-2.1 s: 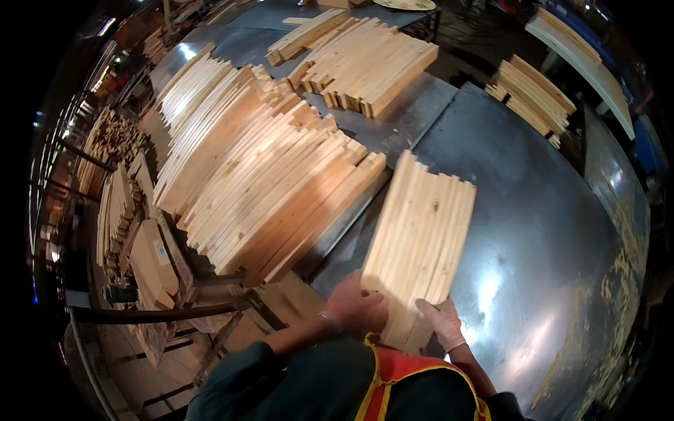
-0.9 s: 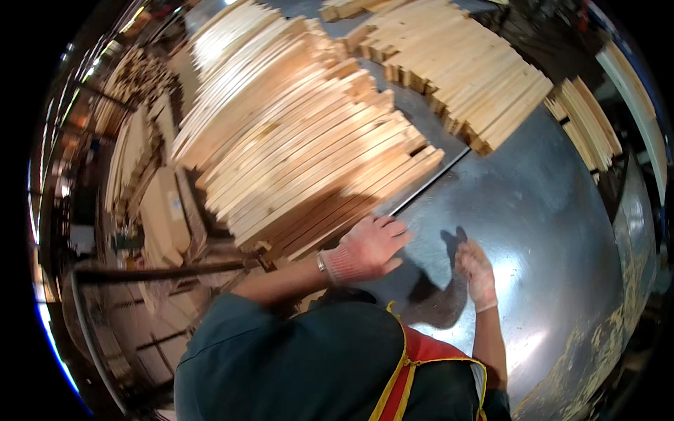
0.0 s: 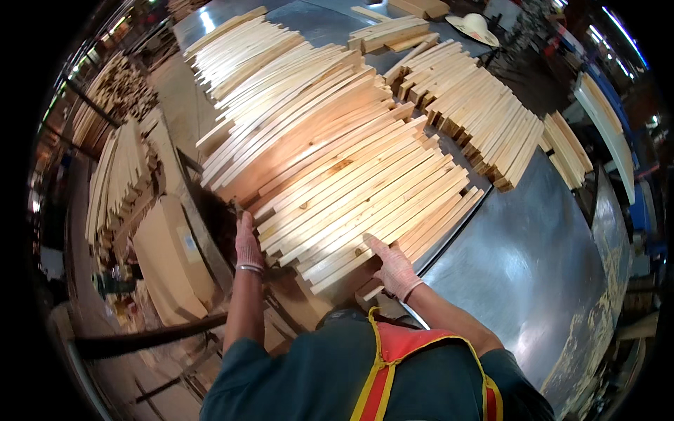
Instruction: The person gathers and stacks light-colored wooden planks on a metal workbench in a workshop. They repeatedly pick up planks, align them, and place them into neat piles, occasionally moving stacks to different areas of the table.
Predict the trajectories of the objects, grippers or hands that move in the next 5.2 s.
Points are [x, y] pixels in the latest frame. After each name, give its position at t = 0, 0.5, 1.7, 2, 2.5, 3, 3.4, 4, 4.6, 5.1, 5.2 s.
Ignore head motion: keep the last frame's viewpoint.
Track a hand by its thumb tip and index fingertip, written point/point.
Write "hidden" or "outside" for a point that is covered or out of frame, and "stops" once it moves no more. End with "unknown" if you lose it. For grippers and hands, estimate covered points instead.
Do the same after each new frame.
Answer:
wide bundle of knotty wooden slats: [353, 200] [401, 225] [495, 149] [509, 126] [509, 116] stops
narrow bundle of long wooden slats: [279, 114] [279, 114] [279, 114] [279, 114] [279, 114] [279, 114] [279, 114] [306, 124] [319, 100] [307, 111] [306, 110]
left hand: [246, 213]/[253, 213] [318, 268]/[314, 273] [475, 143]/[470, 133] [498, 119]/[481, 115] [442, 233]/[449, 202] [394, 279]/[392, 244] [327, 181]/[315, 143] [284, 137]/[275, 127] [292, 99]/[285, 105] [266, 146]/[258, 134] [265, 157]/[252, 134]
right hand: [371, 238]/[377, 238] [423, 252]/[428, 250] [516, 179]/[513, 178] [528, 142]/[530, 147] [456, 243]/[474, 228] [441, 221]/[458, 210] [435, 216]/[449, 201] [288, 128]/[285, 134] [294, 103]/[314, 109] [291, 134]/[317, 129] [290, 134]/[316, 128]

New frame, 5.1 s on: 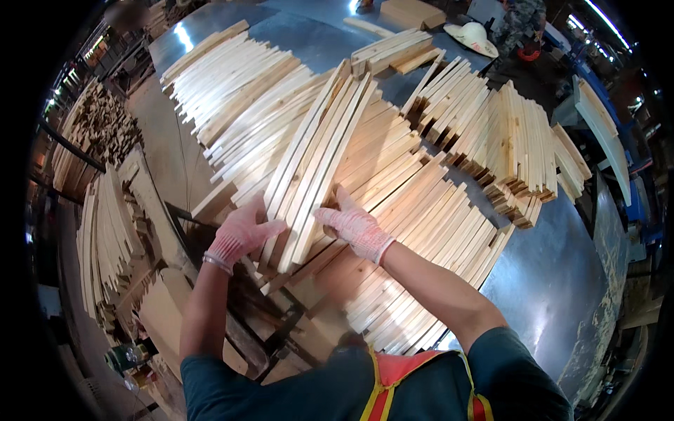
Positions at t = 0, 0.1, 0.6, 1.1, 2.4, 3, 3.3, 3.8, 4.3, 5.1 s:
narrow bundle of long wooden slats: [316, 163] [316, 164] [290, 140] [286, 150] [286, 150] [286, 150] [286, 150] [286, 150] [286, 150] hidden
wide bundle of pale wooden planks: [427, 263] [427, 263] [427, 263] [427, 263] [444, 274] [510, 293] [546, 256] [551, 200] stops
left hand: [283, 228]/[266, 204] [287, 245]/[260, 206] [256, 218]/[238, 173] [323, 340]/[318, 332] [423, 282]/[404, 272] [492, 302]/[484, 280] [544, 251]/[536, 232] [519, 282]/[529, 261] [481, 336]/[498, 317] [518, 398]/[526, 390]
right hand: [313, 211]/[335, 190] [313, 213]/[335, 191] [294, 217]/[292, 193] [463, 305]/[475, 293] [471, 294]/[472, 286] [512, 329]/[512, 318] [558, 279]/[553, 275] [540, 272]/[539, 258] [532, 272]/[536, 267] outside

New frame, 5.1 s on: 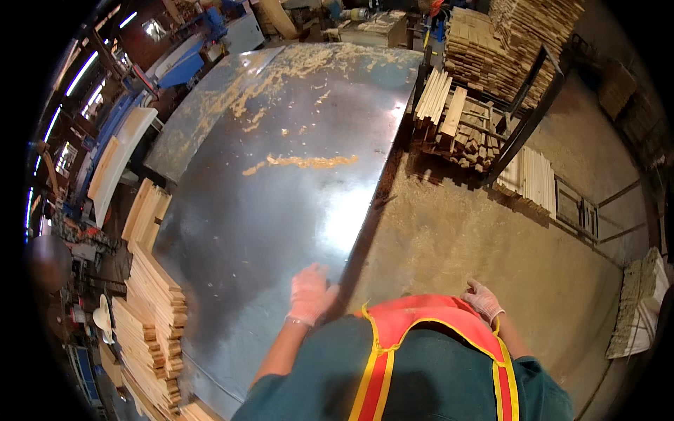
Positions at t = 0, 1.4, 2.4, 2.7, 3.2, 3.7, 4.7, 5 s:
single flat wooden plank: [454, 112] [446, 84] [319, 64] [265, 123] [248, 67] [278, 45] [309, 32] [328, 17]
left hand: [334, 287]/[324, 271] [421, 179]/[415, 184] [407, 232]/[405, 237] [399, 209]/[398, 215] [398, 204]/[395, 210] [367, 164]/[362, 174] [357, 173]/[350, 184] [352, 140]/[343, 145]
right hand: [462, 296]/[468, 282] [445, 139]/[445, 147] [337, 86]/[341, 85] [304, 158]/[304, 161] [269, 83]/[271, 86] [279, 63]/[282, 65] [349, 74]/[349, 76] [362, 48]/[366, 49]

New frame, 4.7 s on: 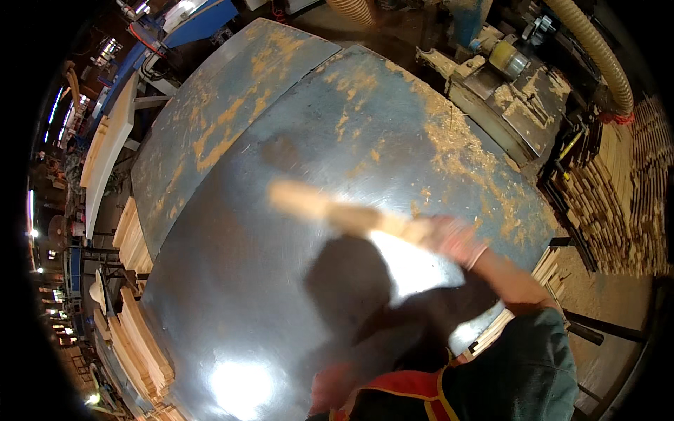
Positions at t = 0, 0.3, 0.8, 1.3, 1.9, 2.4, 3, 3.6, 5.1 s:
single flat wooden plank: [353, 216] [448, 115] [499, 256] [479, 243] [282, 276] [313, 139] [335, 116] [239, 320] [397, 397]
left hand: [345, 380]/[336, 375] [352, 375]/[343, 358] [346, 372]/[339, 355] [348, 382]/[342, 365] [346, 383]/[338, 368] [345, 374]/[337, 364] [343, 387]/[338, 382] outside outside
right hand: [425, 231]/[424, 220] [482, 178]/[488, 171] [455, 271]/[462, 261] [421, 243]/[425, 232] [351, 280]/[347, 267] [379, 179]/[384, 170] [382, 153]/[387, 140] [289, 323]/[291, 312] [422, 418]/[425, 404]

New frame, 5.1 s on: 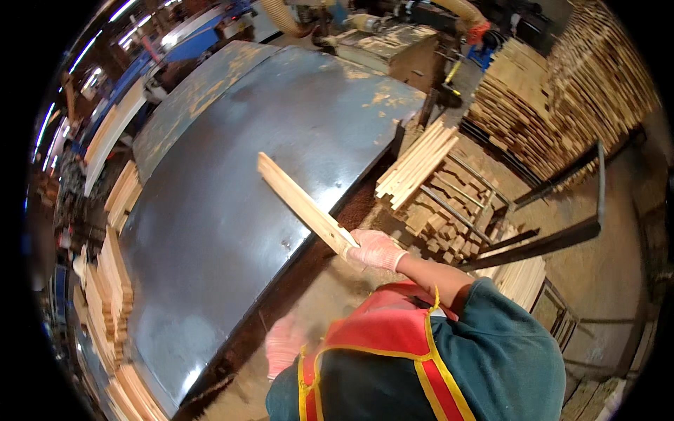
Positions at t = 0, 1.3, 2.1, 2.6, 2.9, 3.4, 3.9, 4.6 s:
single flat wooden plank: [311, 210] [439, 183] [435, 181] [433, 182] [437, 174] [436, 176] [444, 176] [456, 191]
small bundle of thin wooden slats: [417, 163] [420, 158] [428, 147] [426, 145] [432, 135] [434, 135] [440, 141] [446, 170]
left hand: [303, 329]/[296, 318] [389, 239]/[393, 232] [387, 191]/[362, 196] [379, 205]/[381, 214] [395, 196]/[386, 209] [393, 181]/[382, 178] [405, 193]/[399, 195] [383, 230]/[385, 192]
right hand: [349, 254]/[352, 243] [430, 195]/[435, 195] [431, 199]/[421, 188] [431, 199]/[422, 185] [426, 188]/[423, 177] [423, 184]/[425, 183] [436, 169]/[433, 175] [453, 210]/[435, 204]

